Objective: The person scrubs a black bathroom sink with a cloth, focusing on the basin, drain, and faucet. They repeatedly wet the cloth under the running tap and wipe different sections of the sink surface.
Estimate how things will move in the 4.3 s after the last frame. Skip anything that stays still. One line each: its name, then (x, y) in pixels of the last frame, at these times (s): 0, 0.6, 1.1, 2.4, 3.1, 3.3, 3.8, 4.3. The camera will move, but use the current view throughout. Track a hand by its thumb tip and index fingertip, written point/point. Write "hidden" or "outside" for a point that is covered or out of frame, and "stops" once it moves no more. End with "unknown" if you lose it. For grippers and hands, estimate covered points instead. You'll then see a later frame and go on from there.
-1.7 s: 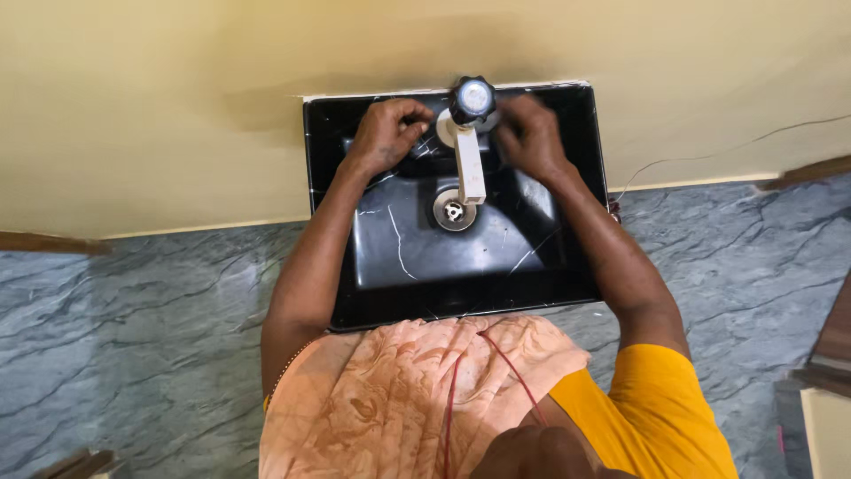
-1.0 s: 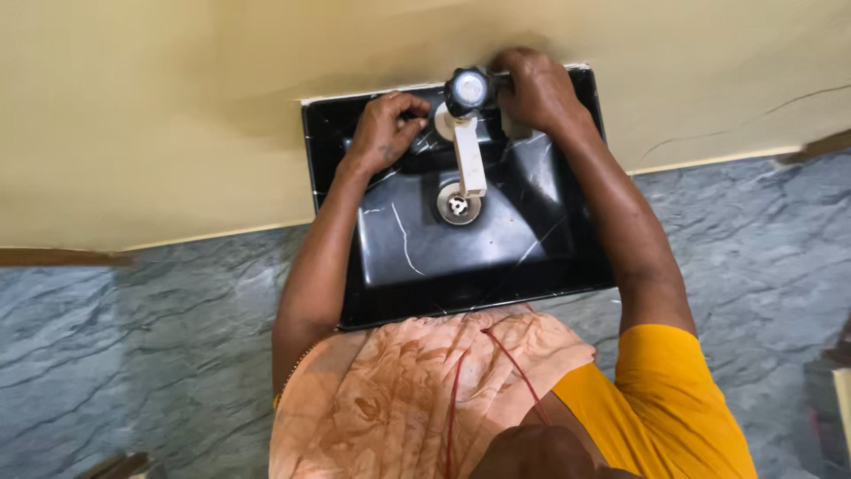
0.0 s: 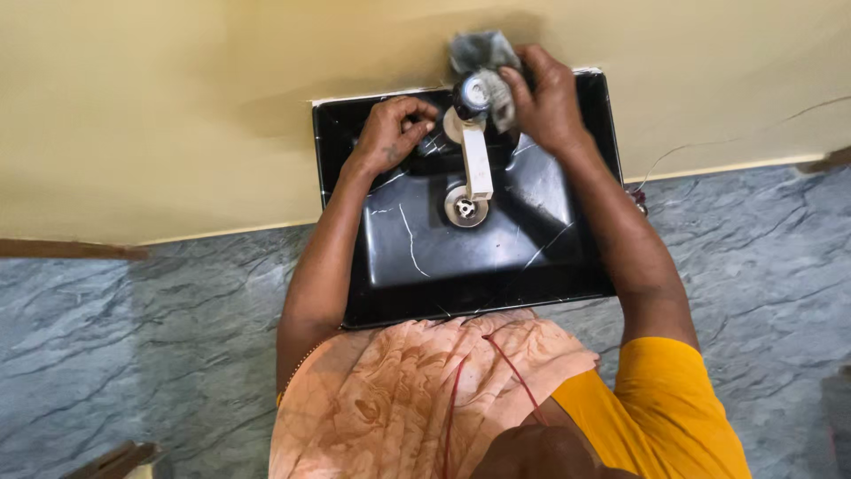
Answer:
grey cleaning cloth: (489, 69) (530, 144) (519, 77) (533, 180) (526, 167) (513, 216) (452, 221) (428, 111)
left hand: (430, 130)/(431, 115) (435, 136)/(435, 124) (432, 136)/(435, 124) (436, 135)/(438, 123) (435, 140)/(438, 129) (437, 145)/(439, 134) (445, 203)/(448, 195) (431, 121)/(420, 83)
right hand: (501, 74)/(505, 57) (527, 137)/(524, 121) (531, 65)/(539, 39) (523, 181)/(529, 165) (529, 150)/(530, 134) (513, 205)/(508, 192) (493, 218)/(465, 188) (510, 196)/(496, 172)

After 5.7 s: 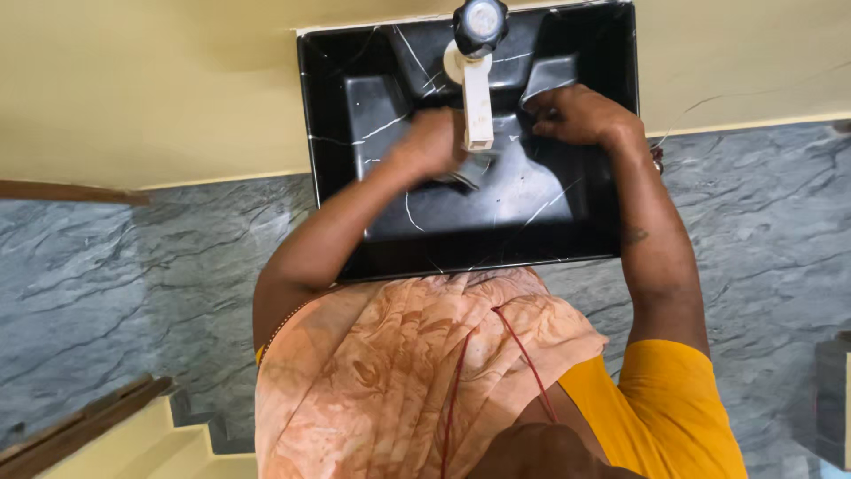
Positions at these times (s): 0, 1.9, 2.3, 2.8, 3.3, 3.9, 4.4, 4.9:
grey cleaning cloth: (468, 165) (389, 186) (382, 226) (489, 219) (571, 163) (573, 151) stops
left hand: (460, 150)/(464, 145) (440, 47)/(434, 51) (461, 91)/(458, 82) (461, 132)/(464, 107) (491, 147)/(494, 138) (514, 139)/(505, 148) (512, 138)/(499, 150) (500, 135)/(498, 137)
right hand: (535, 131)/(527, 105) (390, 179)/(375, 159) (402, 235)/(385, 230) (486, 203)/(489, 184) (564, 147)/(567, 134) (571, 142)/(571, 122) stops

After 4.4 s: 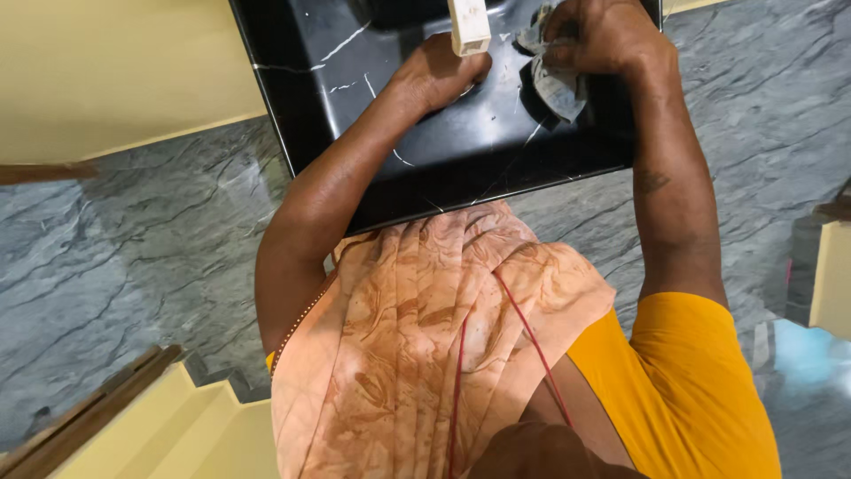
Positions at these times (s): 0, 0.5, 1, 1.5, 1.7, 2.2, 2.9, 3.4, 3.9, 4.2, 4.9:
left hand: (483, 64)/(469, 79) (469, 60)/(467, 62) (466, 73)/(466, 74) (470, 72)/(460, 72) (466, 80)/(459, 80) (440, 77)/(436, 63) (455, 61)/(455, 52) (448, 66)/(450, 58) (427, 109)/(420, 86) (426, 98)/(427, 71) (426, 74)/(431, 64)

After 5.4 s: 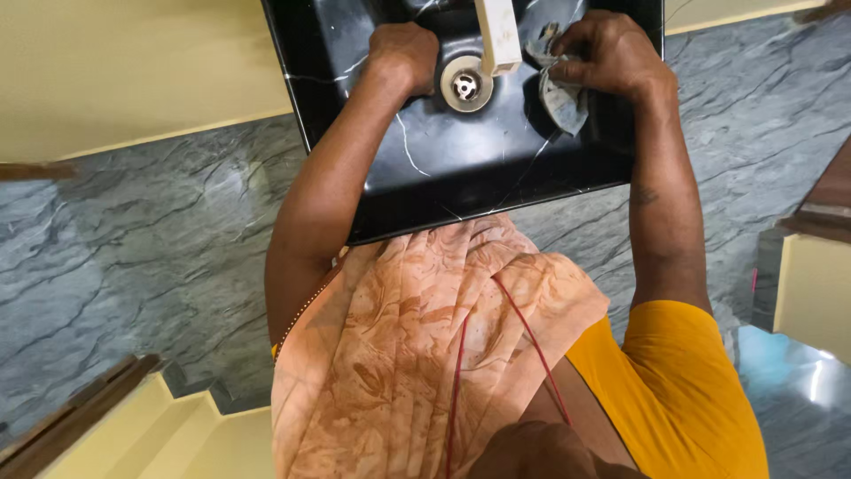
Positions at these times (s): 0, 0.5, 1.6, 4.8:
grey cleaning cloth: (561, 90) (558, 94) (559, 92) (453, 141)
left hand: (421, 87)/(416, 69) (428, 87)/(414, 66) (381, 45)/(365, 48) outside
right hand: (556, 78)/(564, 51) (552, 76)/(562, 51) (554, 77)/(558, 52) (498, 154)/(465, 149)

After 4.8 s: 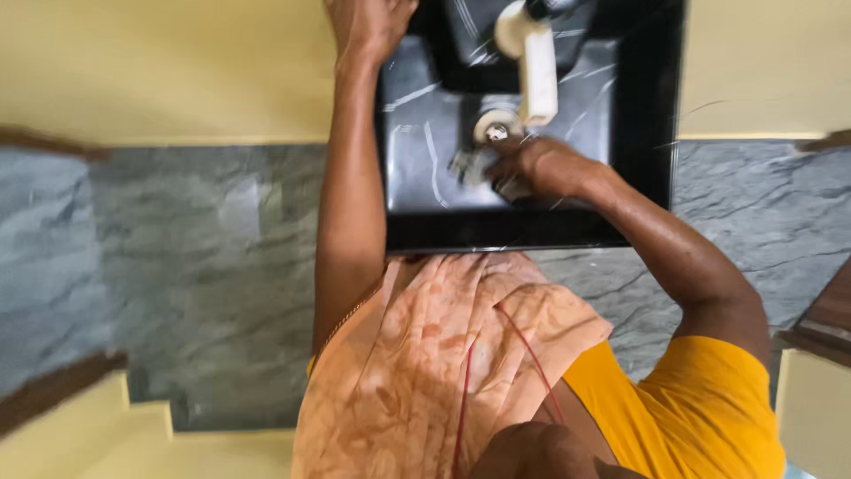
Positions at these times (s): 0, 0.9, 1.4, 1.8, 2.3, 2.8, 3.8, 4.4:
grey cleaning cloth: (484, 172) (587, 86) (586, 39) (597, 53) (578, 100) (596, 119) outside outside
left hand: outside/(402, 7) outside outside outside outside outside outside outside
right hand: (524, 189)/(494, 180) (595, 72)/(598, 34) (575, 25)/outside (619, 40)/(626, 15) (581, 82)/(595, 63) (597, 115)/(598, 93) (548, 135)/(530, 114) (563, 118)/(555, 103)

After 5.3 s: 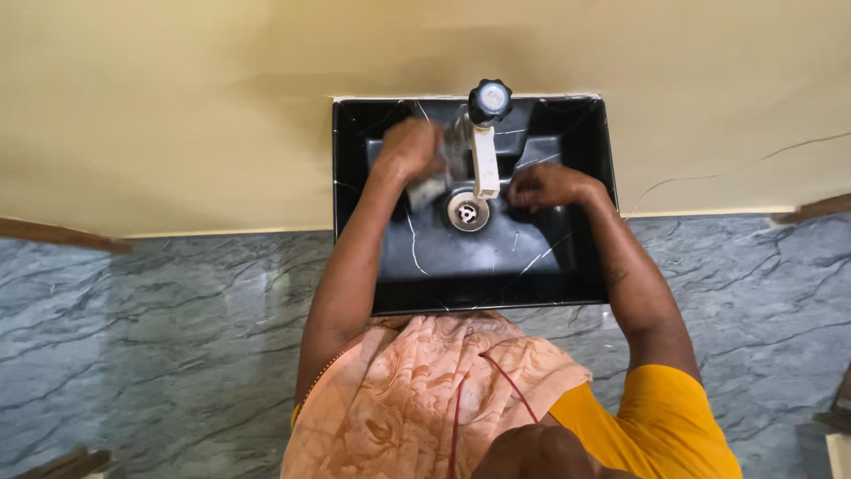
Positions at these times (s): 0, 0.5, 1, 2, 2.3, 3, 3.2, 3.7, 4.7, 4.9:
grey cleaning cloth: (439, 166) (538, 156) (529, 102) (520, 120) (517, 125) (510, 79) (526, 91) (516, 90) (507, 127) (519, 111)
left hand: (440, 170)/(437, 149) (462, 174)/(469, 159) (452, 150)/(449, 125) (452, 155)/(451, 133) (453, 158)/(450, 135) (452, 157)/(450, 134) (451, 154)/(449, 131) (462, 136)/(461, 95) (479, 139)/(468, 81) (476, 140)/(467, 81)
right hand: (517, 204)/(513, 198) (545, 153)/(543, 135) (519, 149)/(527, 133) (517, 116)/(510, 91) (526, 127)/(525, 114) (518, 98)/(519, 81) (527, 101)/(534, 77) (522, 98)/(520, 85) (506, 126)/(501, 108) (523, 125)/(524, 104)

